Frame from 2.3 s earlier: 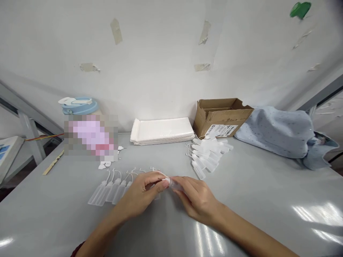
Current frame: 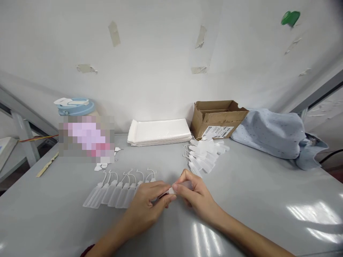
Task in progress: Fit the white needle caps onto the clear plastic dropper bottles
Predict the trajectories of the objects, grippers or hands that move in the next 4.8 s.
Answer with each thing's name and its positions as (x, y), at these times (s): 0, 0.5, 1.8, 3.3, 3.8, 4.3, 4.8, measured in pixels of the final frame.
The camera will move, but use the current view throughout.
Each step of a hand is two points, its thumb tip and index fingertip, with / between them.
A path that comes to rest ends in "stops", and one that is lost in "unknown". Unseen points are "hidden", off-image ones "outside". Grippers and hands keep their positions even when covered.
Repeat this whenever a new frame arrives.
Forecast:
clear plastic dropper bottle: (183, 187) (234, 147) hidden hidden hidden hidden hidden
white needle cap: (171, 191) (223, 139) hidden hidden hidden hidden hidden
clear plastic dropper bottle: hidden (152, 192) (152, 192) (173, 178) (173, 181) (179, 190) (176, 187)
white needle cap: hidden hidden hidden (161, 169) (167, 175) (169, 183) (168, 184)
left hand: (173, 193)/(168, 208) (133, 158)/(134, 154) (113, 161)/(116, 155) (164, 173)/(163, 169) (170, 175)/(170, 174) (171, 185)/(173, 184) (170, 184)/(175, 184)
right hand: (172, 182)/(180, 189) (227, 144)/(230, 140) (165, 201)/(160, 193) (169, 181)/(167, 169) (168, 185)/(167, 170) (173, 194)/(174, 180) (170, 191)/(173, 178)

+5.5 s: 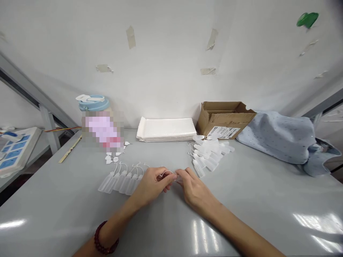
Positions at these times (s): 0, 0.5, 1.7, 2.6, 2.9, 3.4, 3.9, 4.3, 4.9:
clear plastic dropper bottle: (180, 179) (180, 188) (183, 189) (183, 188) (182, 191) (183, 191) (183, 193) (186, 191) (183, 186)
white needle cap: (173, 176) (175, 186) (176, 188) (177, 188) (177, 189) (176, 189) (176, 193) (178, 188) (177, 184)
left hand: (176, 174)/(173, 185) (176, 185)/(175, 189) (178, 187)/(177, 193) (177, 190)/(183, 192) (176, 187)/(172, 201) (179, 191)/(182, 194) (173, 192)/(179, 195) (177, 190)/(179, 191) (177, 185)/(175, 190)
right hand: (182, 180)/(173, 175) (173, 195)/(172, 180) (180, 200)/(172, 179) (181, 200)/(170, 180) (181, 199)/(171, 174) (179, 202)/(169, 177) (183, 209)/(169, 183) (181, 200)/(171, 173) (178, 196)/(175, 176)

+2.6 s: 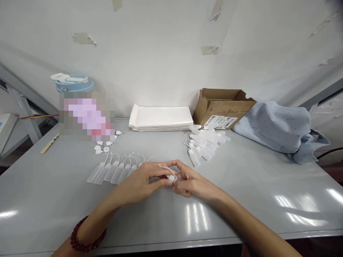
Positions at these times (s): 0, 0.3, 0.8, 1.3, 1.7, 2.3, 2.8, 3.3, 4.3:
clear plastic dropper bottle: (178, 178) (178, 181) (178, 181) (178, 183) (181, 181) (178, 176) (180, 181) (180, 181) (178, 166)
white needle cap: (171, 178) (172, 179) (171, 179) (171, 183) (173, 178) (172, 174) (173, 178) (174, 179) (168, 166)
left hand: (172, 180)/(178, 182) (171, 177)/(167, 191) (174, 181)/(177, 183) (168, 182)/(174, 185) (172, 180)/(174, 181) (172, 175)/(170, 180) (175, 175)/(169, 188) (172, 181)/(175, 184) (169, 168)/(166, 179)
right hand: (176, 189)/(165, 170) (176, 188)/(166, 164) (174, 191)/(163, 167) (178, 198)/(163, 173) (176, 189)/(166, 163) (173, 185)/(170, 166) (170, 185)/(173, 178) (174, 185)/(178, 176) (177, 172)/(175, 166)

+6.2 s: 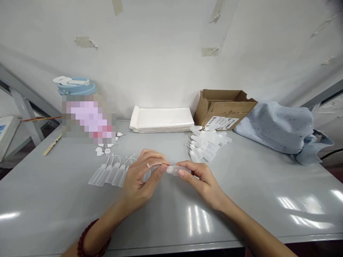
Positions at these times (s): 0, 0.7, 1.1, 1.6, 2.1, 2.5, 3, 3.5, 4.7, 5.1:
clear plastic dropper bottle: (182, 171) (205, 145) (212, 141) hidden hidden hidden hidden hidden hidden hidden
white needle cap: (170, 170) (196, 141) (205, 134) hidden hidden hidden hidden hidden hidden hidden
clear plastic dropper bottle: hidden (147, 177) (147, 177) (153, 174) (163, 168) (178, 161) (178, 168) stops
white needle cap: hidden hidden hidden hidden (124, 140) (157, 155) (168, 164) stops
left hand: (164, 165)/(170, 170) (143, 149)/(148, 145) (112, 145)/(115, 145) (113, 137)/(115, 128) (121, 138)/(127, 137) (160, 155)/(162, 157) (168, 167)/(170, 163) (169, 167)/(170, 167) (168, 169)/(172, 168) (169, 169)/(172, 169)
right hand: (178, 169)/(172, 174) (204, 145)/(198, 144) (209, 139)/(210, 133) (142, 195)/(146, 164) (154, 180)/(157, 163) (176, 171)/(176, 155) (174, 170)/(168, 166) (178, 169)/(167, 162) (172, 171)/(167, 164) (174, 172)/(167, 165)

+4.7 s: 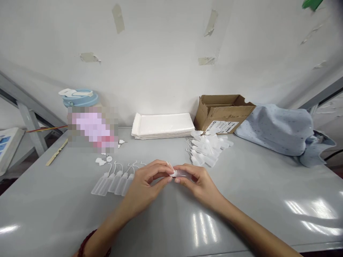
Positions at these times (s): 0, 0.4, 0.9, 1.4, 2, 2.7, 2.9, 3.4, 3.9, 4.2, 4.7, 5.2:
clear plastic dropper bottle: (182, 173) (181, 176) (180, 177) (180, 176) (182, 176) (181, 179) (184, 179) (198, 157) (211, 148) (211, 147) hidden hidden
white needle cap: (173, 173) (171, 174) (171, 176) (170, 175) (172, 175) (173, 179) (175, 180) (189, 153) (203, 145) (203, 144) hidden hidden
left hand: (171, 177)/(175, 176) (173, 176)/(176, 176) (172, 175)/(174, 178) (173, 174)/(174, 181) (173, 177)/(172, 185) (172, 181)/(173, 185) (172, 182)/(176, 184) (115, 149)/(116, 150) (115, 155)/(107, 165) (116, 154)/(112, 160) (118, 144)/(118, 151) (121, 144)/(120, 153)
right hand: (175, 178)/(170, 171) (177, 179)/(170, 172) (177, 181)/(171, 175) (177, 180)/(172, 174) (180, 179)/(174, 172) (178, 183)/(171, 177) (181, 183)/(173, 177) (192, 159)/(190, 152) (202, 150)/(206, 147) (202, 150)/(205, 146) (204, 149)/(209, 153) (136, 202)/(141, 171)

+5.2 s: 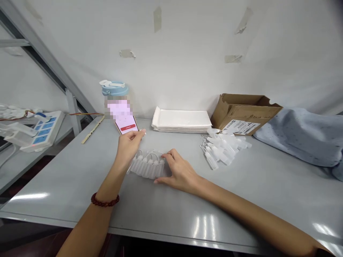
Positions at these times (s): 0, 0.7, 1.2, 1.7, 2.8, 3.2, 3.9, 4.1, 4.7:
clear plastic dropper bottle: (166, 170) (192, 167) (195, 166) (195, 168) (196, 166) (197, 167) (197, 169) (198, 171) (198, 173)
white needle cap: (144, 132) (175, 146) (186, 158) (187, 157) (190, 160) (191, 161) (191, 157) (192, 160) (192, 164)
left hand: (145, 130)/(142, 139) (174, 143)/(174, 154) (186, 155)/(188, 167) (187, 154)/(189, 161) (190, 160)/(191, 163) (192, 162)/(192, 164) (193, 156)/(193, 162) (194, 158)/(195, 165) (193, 167)/(195, 164)
right hand: (154, 182)/(159, 158) (191, 177)/(183, 158) (191, 172)/(187, 154) (193, 172)/(188, 159) (194, 169)/(193, 160) (193, 170)/(194, 160) (194, 171)/(194, 165) (195, 173)/(196, 169) (196, 178)/(201, 173)

